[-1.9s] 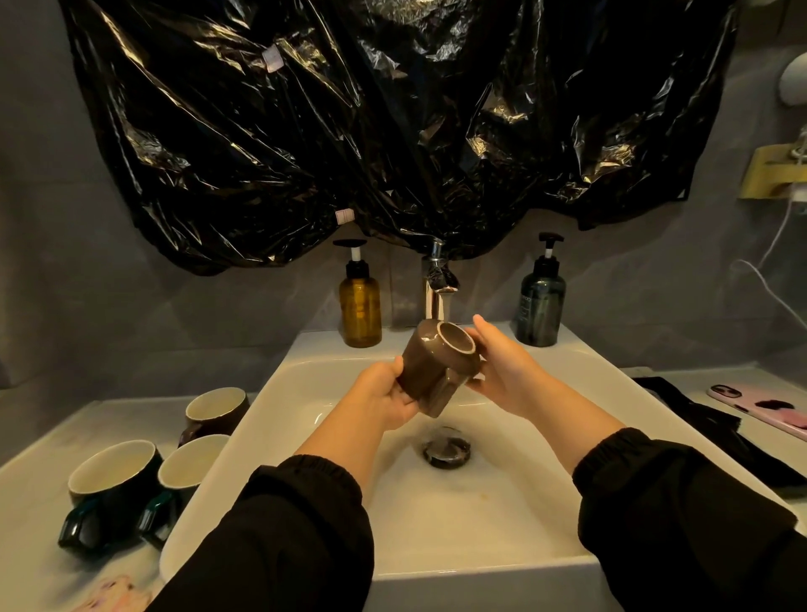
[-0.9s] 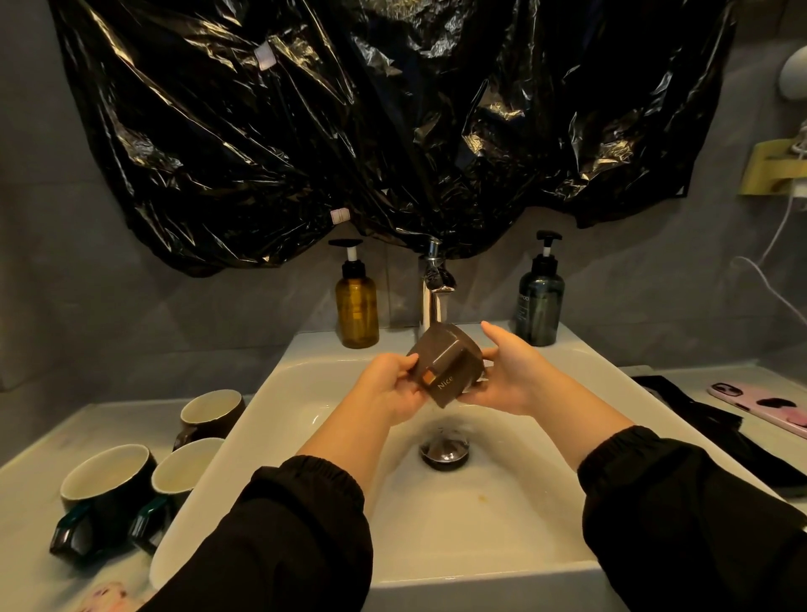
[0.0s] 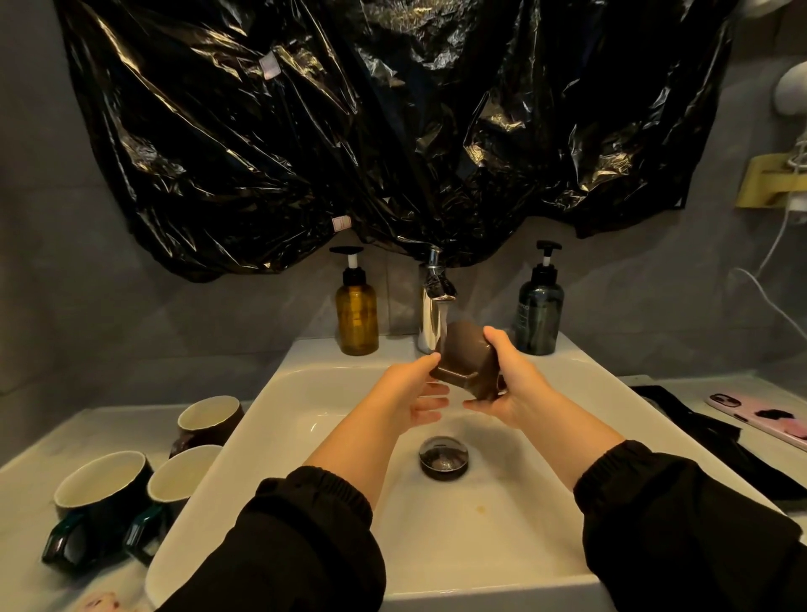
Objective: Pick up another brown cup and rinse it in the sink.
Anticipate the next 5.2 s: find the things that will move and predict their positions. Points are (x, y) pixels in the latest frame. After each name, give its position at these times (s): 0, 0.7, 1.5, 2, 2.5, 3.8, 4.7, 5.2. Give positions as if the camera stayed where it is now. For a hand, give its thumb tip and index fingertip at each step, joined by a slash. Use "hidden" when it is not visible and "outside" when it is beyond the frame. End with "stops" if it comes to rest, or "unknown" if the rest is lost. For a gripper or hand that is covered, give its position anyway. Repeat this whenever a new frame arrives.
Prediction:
brown ceramic cup: (467, 360) (473, 369) (483, 366) (468, 369) (468, 366) (454, 361) (451, 369) (452, 357)
left hand: (438, 357)/(444, 378) (434, 350)/(439, 352) (435, 362)/(438, 347) (427, 350)/(429, 347) (426, 345)/(433, 355) (410, 344)/(420, 352) (438, 364)/(424, 351) (476, 381)/(435, 317)
right hand: (476, 330)/(491, 355) (480, 340)/(491, 368) (498, 350)/(493, 365) (484, 344)/(481, 368) (482, 340)/(479, 373) (465, 342)/(475, 358) (464, 377)/(444, 351) (461, 335)/(449, 354)

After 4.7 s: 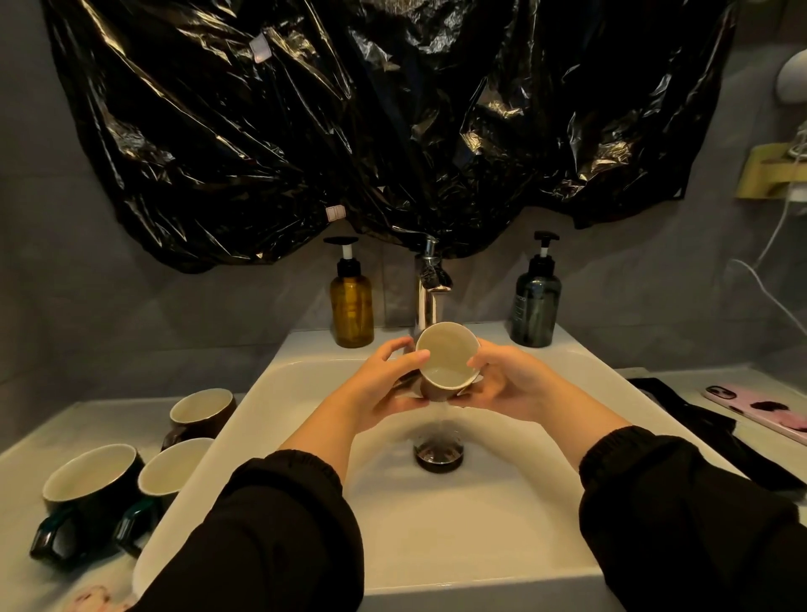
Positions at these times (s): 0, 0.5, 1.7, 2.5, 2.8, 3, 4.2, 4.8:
brown ceramic cup: (446, 361) (447, 349) (447, 349) (456, 357) (446, 359) (439, 359) (464, 360) (462, 360)
left hand: (433, 356)/(419, 343) (471, 373)/(431, 308) (411, 345)/(418, 354) (430, 340)/(430, 350) (419, 353)/(420, 360) (406, 364)/(409, 370) (423, 343)/(433, 348) (430, 339)/(436, 345)
right hand: (459, 369)/(440, 343) (456, 326)/(445, 345) (452, 334)/(450, 346) (460, 332)/(467, 348) (454, 331)/(458, 343) (441, 338)/(446, 339) (468, 334)/(476, 354) (472, 328)/(472, 362)

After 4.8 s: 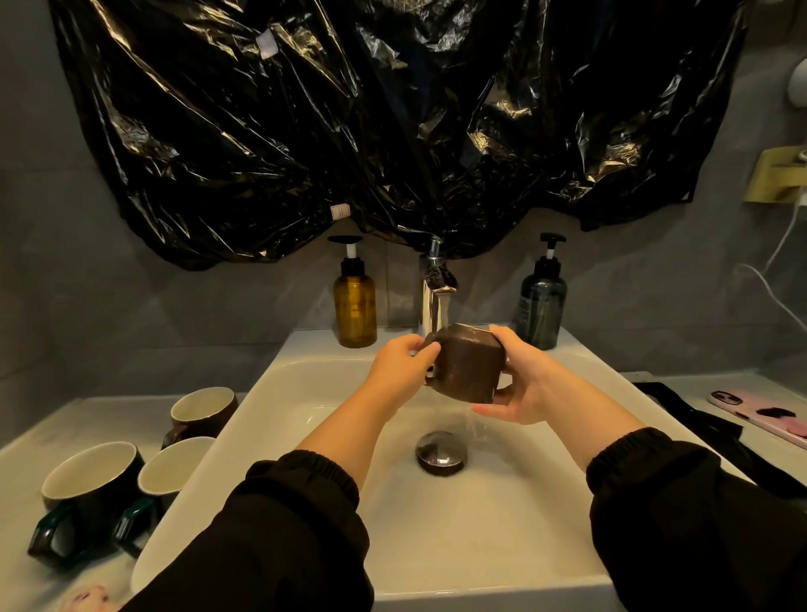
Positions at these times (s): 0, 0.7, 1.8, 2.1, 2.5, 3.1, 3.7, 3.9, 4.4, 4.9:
brown ceramic cup: (467, 362) (439, 359) (453, 365) (444, 358) (435, 358) (449, 352) (420, 363) (406, 367) (376, 372) (257, 388)
left hand: (435, 340)/(440, 346) (388, 351)/(399, 364) (417, 345)/(424, 362) (407, 329)/(415, 352) (399, 348)/(403, 356) (424, 341)/(437, 357) (396, 345)/(405, 365) (391, 353)/(397, 372) (380, 409)/(376, 401) (221, 374)/(229, 399)
right hand: (477, 330)/(476, 364) (441, 371)/(450, 322) (465, 329)/(458, 356) (457, 334)/(450, 343) (450, 339)/(448, 342) (471, 335)/(462, 335) (410, 263)/(400, 224) (415, 274)/(397, 231) (459, 366)/(449, 309) (336, 452)/(322, 426)

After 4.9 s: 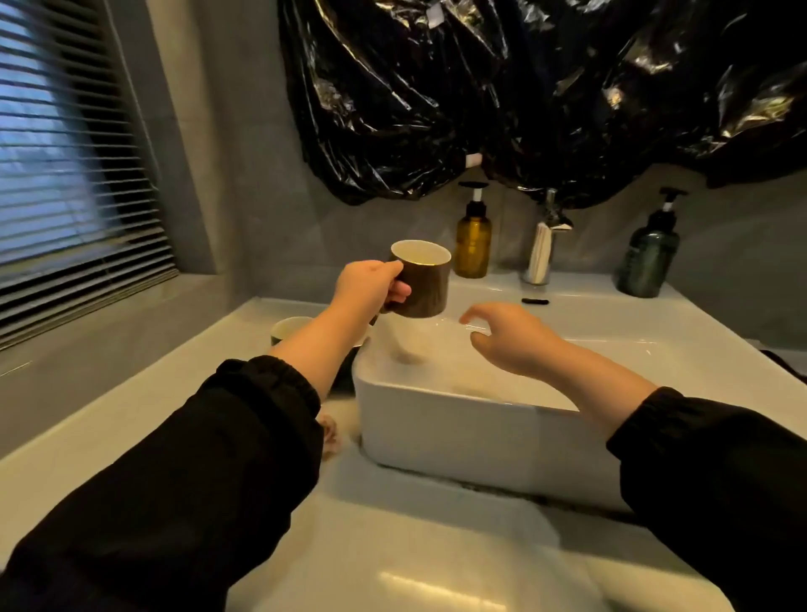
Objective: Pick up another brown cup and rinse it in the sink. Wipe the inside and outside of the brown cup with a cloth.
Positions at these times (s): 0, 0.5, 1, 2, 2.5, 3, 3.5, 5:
brown ceramic cup: (420, 278) (289, 298) (376, 279) (504, 301) (515, 301) (527, 308) (517, 309) (513, 300)
pink patterned cloth: (328, 435) (286, 425) (366, 364) (595, 321) (618, 339) (586, 302) (541, 332) (543, 333)
left hand: (397, 265)/(404, 281) (254, 267)/(248, 290) (336, 254)/(330, 274) (493, 287)/(491, 300) (500, 287)/(504, 300) (492, 281)/(500, 293) (505, 290)/(517, 292) (488, 287)/(499, 286)
right hand: (467, 330)/(455, 314) (276, 452)/(273, 427) (366, 355)/(369, 355) (594, 303)/(584, 294) (604, 267)/(608, 299) (588, 279)/(598, 262) (533, 300)/(525, 294) (536, 327)/(519, 314)

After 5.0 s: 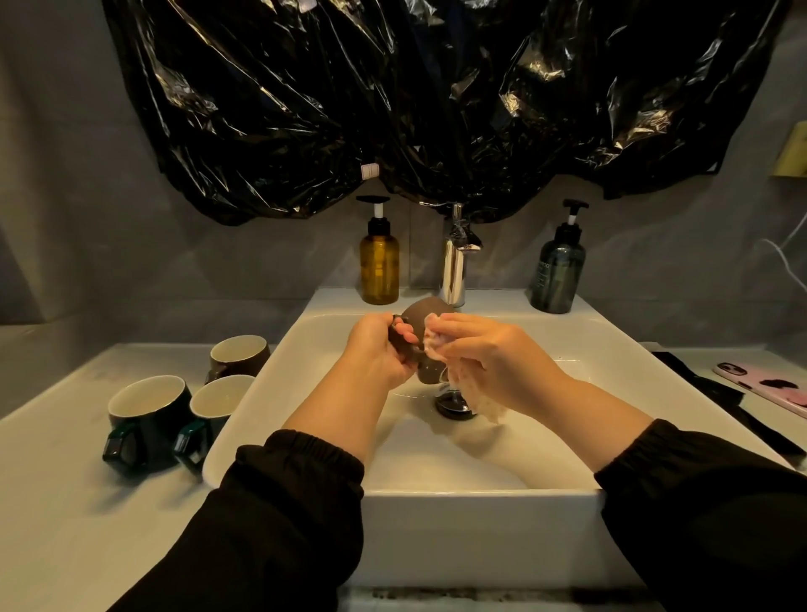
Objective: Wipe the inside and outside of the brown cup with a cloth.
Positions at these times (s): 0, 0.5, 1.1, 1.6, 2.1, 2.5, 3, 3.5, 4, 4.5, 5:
brown ceramic cup: (425, 336) (444, 337) (455, 338) (451, 327) (435, 321) (435, 314) (421, 299) (417, 299) (420, 287) (424, 295) (445, 280)
pink patterned cloth: (462, 372) (457, 315) (465, 304) (459, 292) (454, 307) (472, 299) (442, 320) (488, 304) (474, 329) (471, 295) (494, 360)
left hand: (396, 320)/(408, 320) (412, 307)/(424, 319) (418, 304)/(430, 319) (411, 310)/(421, 317) (406, 327)/(403, 322) (396, 318)/(397, 318) (389, 315)/(391, 313) (379, 316)/(376, 315) (382, 307)/(390, 304) (389, 309)/(394, 306) (392, 296)/(403, 299)
right hand: (453, 367)/(432, 354) (457, 320)/(437, 314) (470, 307)/(448, 293) (458, 309)/(447, 299) (468, 321)/(448, 290) (473, 309)/(462, 276) (449, 339)/(429, 309) (488, 299)/(483, 273) (461, 306)/(457, 287) (475, 289)/(469, 266) (477, 314)/(465, 318)

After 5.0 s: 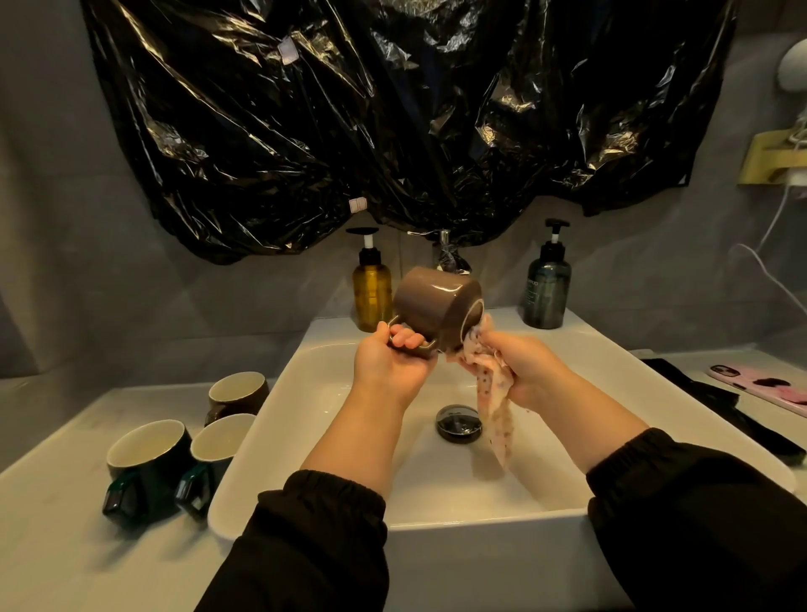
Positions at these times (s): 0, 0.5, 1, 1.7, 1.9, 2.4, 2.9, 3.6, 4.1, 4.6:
brown ceramic cup: (438, 307) (460, 310) (451, 345) (475, 354) (468, 348) (417, 332) (466, 372) (461, 334) (475, 350) (478, 352)
pink patterned cloth: (492, 381) (507, 387) (484, 361) (516, 416) (510, 398) (467, 392) (516, 344) (494, 356) (492, 330) (498, 342)
left hand: (387, 325)/(398, 328) (402, 310)/(416, 327) (411, 325)/(424, 343) (425, 317)/(433, 341) (417, 317)/(430, 335) (376, 332)/(381, 343) (439, 330)/(441, 357) (457, 332)/(461, 348) (458, 337)/(461, 360) (464, 347)/(465, 369)
right hand: (472, 336)/(461, 342) (489, 330)/(475, 330) (472, 304)/(455, 295) (484, 315)/(478, 327) (491, 296)/(471, 297) (482, 353)/(454, 343) (538, 287)/(520, 274) (470, 322)/(471, 344) (477, 345)/(483, 298) (496, 354)/(490, 346)

